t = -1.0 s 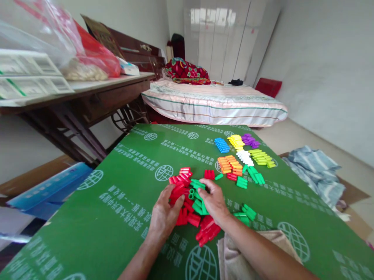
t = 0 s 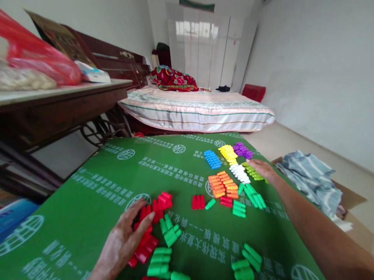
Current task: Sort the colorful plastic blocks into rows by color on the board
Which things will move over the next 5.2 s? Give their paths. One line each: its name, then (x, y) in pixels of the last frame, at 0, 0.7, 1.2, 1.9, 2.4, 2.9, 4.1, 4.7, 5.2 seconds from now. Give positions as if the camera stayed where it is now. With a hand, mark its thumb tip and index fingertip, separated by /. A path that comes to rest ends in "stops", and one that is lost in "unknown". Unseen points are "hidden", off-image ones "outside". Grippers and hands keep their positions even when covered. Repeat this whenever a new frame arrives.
pile of colorful plastic blocks: (167, 229) (190, 219) (168, 213) (203, 178) (210, 174) (179, 205) (169, 223) (173, 263) (173, 267)
yellow plastic block: hidden hidden hidden hidden (212, 148) (211, 150) (214, 158) (191, 202) hidden
left hand: (151, 215)/(147, 202) (174, 195)/(174, 184) (172, 184)/(175, 181) (203, 153)/(199, 149) (215, 150)/(213, 151) (193, 165)/(195, 168) (155, 278)/(172, 242) outside outside
right hand: (248, 159)/(250, 162) (206, 198)/(205, 191) (159, 254)/(155, 238) (239, 142)/(239, 142) (219, 152)/(216, 150) (185, 164)/(185, 168) (213, 159)/(211, 157) (184, 205)/(184, 199) (180, 214)/(182, 205)

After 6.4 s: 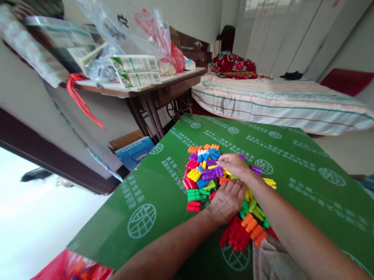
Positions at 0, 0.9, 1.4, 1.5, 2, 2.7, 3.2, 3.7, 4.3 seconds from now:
pile of colorful plastic blocks: (223, 187) (233, 189) (233, 185) (233, 184) (225, 179) (222, 184) (216, 185) stops
left hand: (242, 198)/(246, 186) (222, 230)/(220, 194) (243, 234)/(244, 210) (243, 233)/(243, 209) (247, 237)/(244, 209) (212, 162)/(207, 162) (212, 169)/(208, 169) (213, 169)/(206, 172) (221, 171)/(217, 173)
right hand: (217, 163)/(217, 165) (292, 229)/(294, 201) (284, 237)/(284, 206) (281, 233)/(281, 204) (260, 196)/(266, 185) (255, 179)/(258, 178) (233, 158)/(234, 158) (210, 142)/(209, 146) (208, 142)/(207, 145)

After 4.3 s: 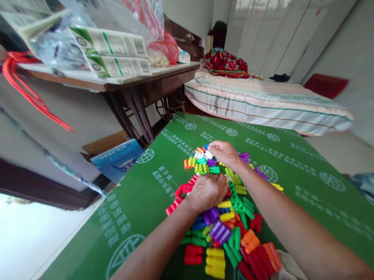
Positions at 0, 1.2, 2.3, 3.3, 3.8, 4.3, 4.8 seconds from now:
pile of colorful plastic blocks: (222, 204) (221, 203) (224, 202) (223, 189) (225, 186) (222, 183) (218, 179)
left hand: (228, 185)/(222, 186) (229, 181)/(229, 182) (216, 157)/(212, 159) (229, 239)/(224, 200) (245, 257)/(239, 216) (256, 235)/(253, 212) (244, 214)/(240, 197)
right hand: (209, 149)/(208, 152) (207, 159)/(203, 156) (247, 164)/(241, 162) (254, 178)/(248, 172) (260, 174)/(250, 169) (267, 175)/(255, 172) (262, 176)/(252, 173)

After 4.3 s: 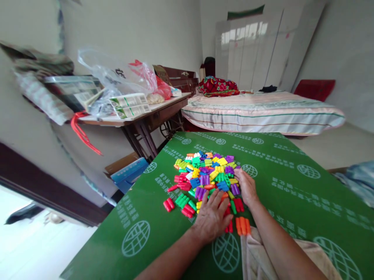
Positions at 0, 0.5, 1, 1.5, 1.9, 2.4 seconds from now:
pile of colorful plastic blocks: (206, 180) (204, 178) (202, 177) (202, 174) (202, 174) (202, 177)
left hand: (231, 217)/(230, 201) (223, 203)/(221, 190) (219, 200)/(217, 189) (214, 196)/(215, 188) (211, 198)/(214, 191) (210, 198)/(213, 193)
right hand: (239, 170)/(234, 170) (237, 172)/(233, 171) (235, 173)/(232, 173) (232, 170)/(230, 170) (232, 173)/(229, 172) (230, 174)/(229, 173)

